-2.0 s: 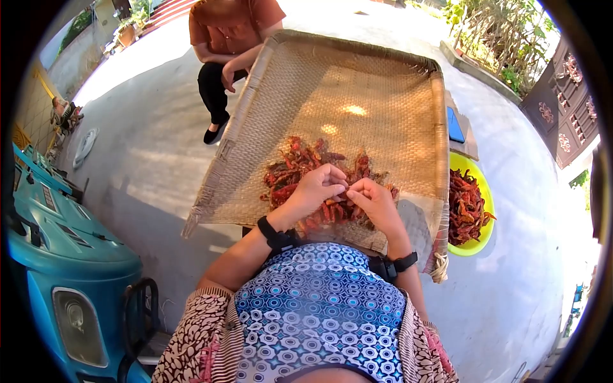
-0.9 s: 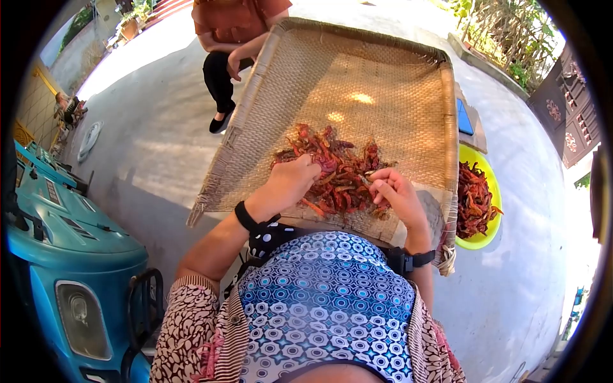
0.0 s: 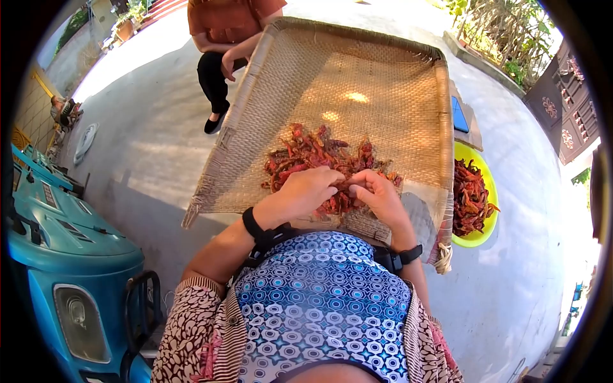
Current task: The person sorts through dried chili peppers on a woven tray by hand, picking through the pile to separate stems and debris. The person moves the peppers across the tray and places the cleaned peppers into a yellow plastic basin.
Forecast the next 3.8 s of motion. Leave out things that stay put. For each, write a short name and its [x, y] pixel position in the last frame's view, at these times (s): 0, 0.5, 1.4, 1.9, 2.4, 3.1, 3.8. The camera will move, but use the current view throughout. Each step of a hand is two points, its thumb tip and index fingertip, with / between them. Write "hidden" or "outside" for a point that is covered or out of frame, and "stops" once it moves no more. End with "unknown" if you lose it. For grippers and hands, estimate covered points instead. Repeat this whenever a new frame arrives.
dried red chili pepper: hidden hidden [347, 170] [406, 195] hidden hidden hidden
left hand: [335, 191]/[340, 179] [308, 192]/[306, 177] [336, 168]/[338, 165] [334, 166]/[334, 167] [322, 192]/[320, 184] [333, 188]/[331, 184] [315, 138]/[307, 133]
right hand: [353, 187]/[351, 182] [466, 177]/[459, 170] [353, 184]/[349, 188] [414, 167]/[401, 165] [392, 171]/[387, 177] [353, 191]/[351, 196] [440, 171]/[431, 163]

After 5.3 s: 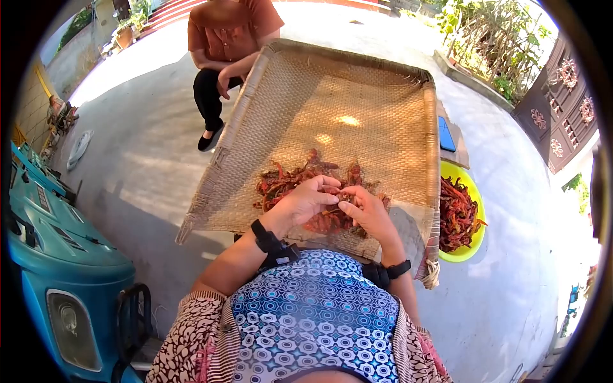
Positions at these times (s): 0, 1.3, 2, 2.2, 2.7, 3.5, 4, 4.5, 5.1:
left hand: [336, 196]/[337, 185] [309, 158]/[312, 146] [347, 199]/[366, 182] [337, 179]/[348, 160] [342, 177]/[340, 172] [345, 173]/[360, 169] [337, 185]/[340, 183] [344, 177]/[345, 173] [344, 205]/[346, 201]
right hand: [343, 202]/[344, 195] [452, 194]/[446, 185] [362, 196]/[359, 193] [387, 193]/[384, 192] [399, 192]/[395, 187] [432, 196]/[425, 191] [378, 194]/[375, 190] [362, 200]/[357, 203] [388, 199]/[386, 195]

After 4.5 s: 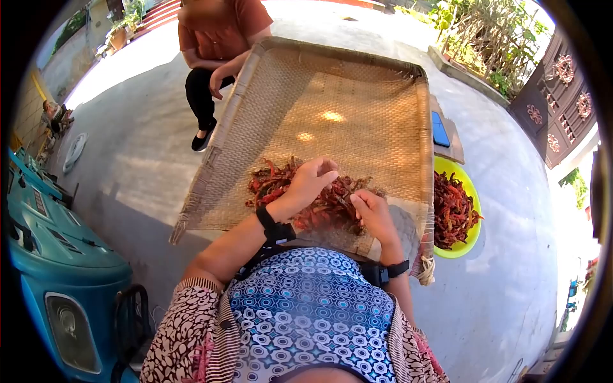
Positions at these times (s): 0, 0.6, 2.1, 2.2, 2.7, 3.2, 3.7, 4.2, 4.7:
small brownish dried chili pepper: hidden hidden [362, 194] [384, 187] hidden hidden hidden hidden hidden
dark dried chili pepper: hidden hidden [303, 168] [303, 169] [334, 189] hidden hidden hidden hidden
left hand: [335, 174]/[336, 169] [337, 202]/[338, 197] [297, 161]/[298, 153] [296, 161]/[298, 154] [322, 180]/[320, 181] [309, 193]/[309, 190] [314, 186]/[316, 182] [309, 172]/[309, 165] [333, 201]/[333, 195]
right hand: [354, 197]/[349, 200] [380, 195]/[378, 191] [368, 201]/[371, 202] [391, 192]/[390, 192] [343, 199]/[341, 198] [430, 187]/[421, 180] [352, 201]/[348, 205] [416, 187]/[404, 183] [344, 201]/[343, 200]

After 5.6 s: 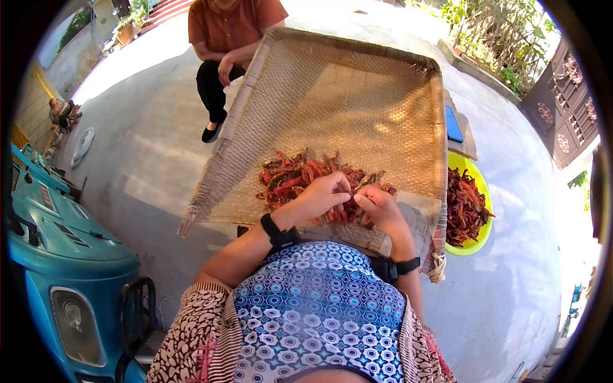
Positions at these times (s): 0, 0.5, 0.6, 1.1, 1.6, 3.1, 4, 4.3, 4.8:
dried red chili pepper: [351, 195] [453, 175] hidden hidden hidden hidden hidden hidden hidden
left hand: [349, 196]/[347, 191] [336, 230]/[350, 228] [334, 231]/[346, 226] [329, 189]/[328, 186] [318, 168]/[319, 169] [323, 178]/[319, 166] [320, 162]/[319, 153] [308, 165]/[312, 161] [326, 176]/[324, 172]
right hand: [357, 196]/[357, 202] [452, 181]/[444, 175] [437, 182]/[430, 178] [384, 198]/[387, 195] [442, 183]/[437, 179] [381, 189]/[375, 196] [368, 192]/[363, 200] [448, 180]/[437, 173] [353, 192]/[349, 190]

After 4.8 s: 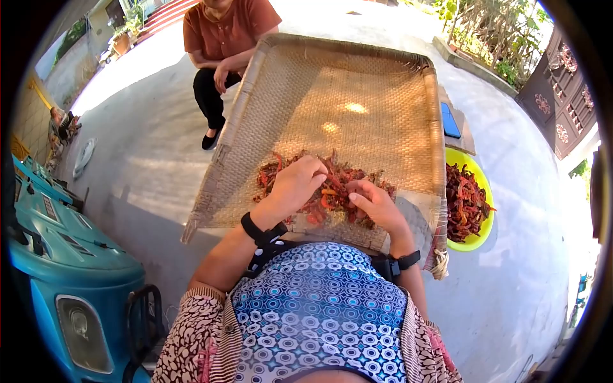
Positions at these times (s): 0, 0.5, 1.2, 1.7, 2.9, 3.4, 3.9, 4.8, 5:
dried red chili pepper: [336, 182] [443, 169] hidden hidden hidden hidden hidden hidden hidden
thin orange dried chili pepper: hidden hidden hidden hidden [346, 187] [403, 166] hidden hidden hidden
dried red chili pepper: hidden hidden hidden hidden hidden hidden [356, 191] [371, 190] [449, 166]
left hand: [323, 178]/[322, 174] [305, 181]/[300, 177] [333, 189]/[336, 181] [328, 185]/[329, 179] [338, 181]/[336, 180] [331, 176]/[329, 176] [350, 192]/[353, 189] [344, 205]/[344, 198] [330, 223]/[337, 215]
right hand: [351, 192]/[347, 191] [442, 177]/[432, 171] [417, 177]/[408, 177] [372, 190]/[367, 189] [350, 204]/[351, 204] [403, 180]/[395, 185] [360, 195]/[360, 191] [384, 191]/[383, 192] [444, 179]/[440, 173]

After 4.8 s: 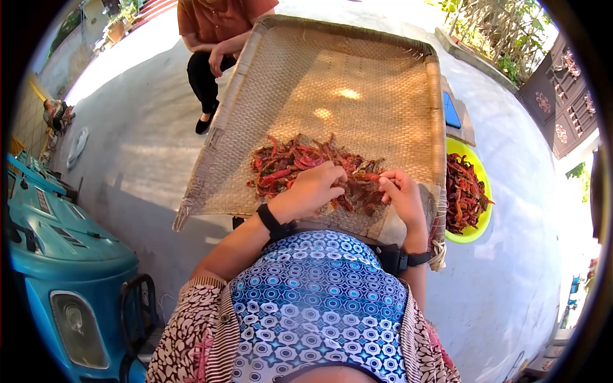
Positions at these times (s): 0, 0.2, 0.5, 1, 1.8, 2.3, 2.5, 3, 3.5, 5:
dried red chili pepper: [370, 177] [450, 156] hidden hidden hidden hidden hidden hidden hidden hidden
yellowish dried chili pepper: hidden hidden hidden hidden hidden hidden hidden [350, 188] [393, 174] hidden
left hand: [341, 191]/[342, 184] [327, 210]/[334, 202] [327, 200]/[333, 193] [325, 186]/[327, 180] [338, 170]/[339, 162] [319, 182]/[320, 178] [328, 176]/[326, 172] [338, 186]/[340, 181] [316, 168]/[315, 160] [310, 181]/[316, 162]
right hand: [383, 179]/[383, 179] [446, 169]/[441, 163] [371, 186]/[372, 177] [366, 185]/[370, 182] [350, 182]/[346, 181] [428, 177]/[424, 176] [391, 205]/[396, 198] [440, 176]/[450, 170] [405, 176]/[400, 173] [384, 180]/[384, 180]

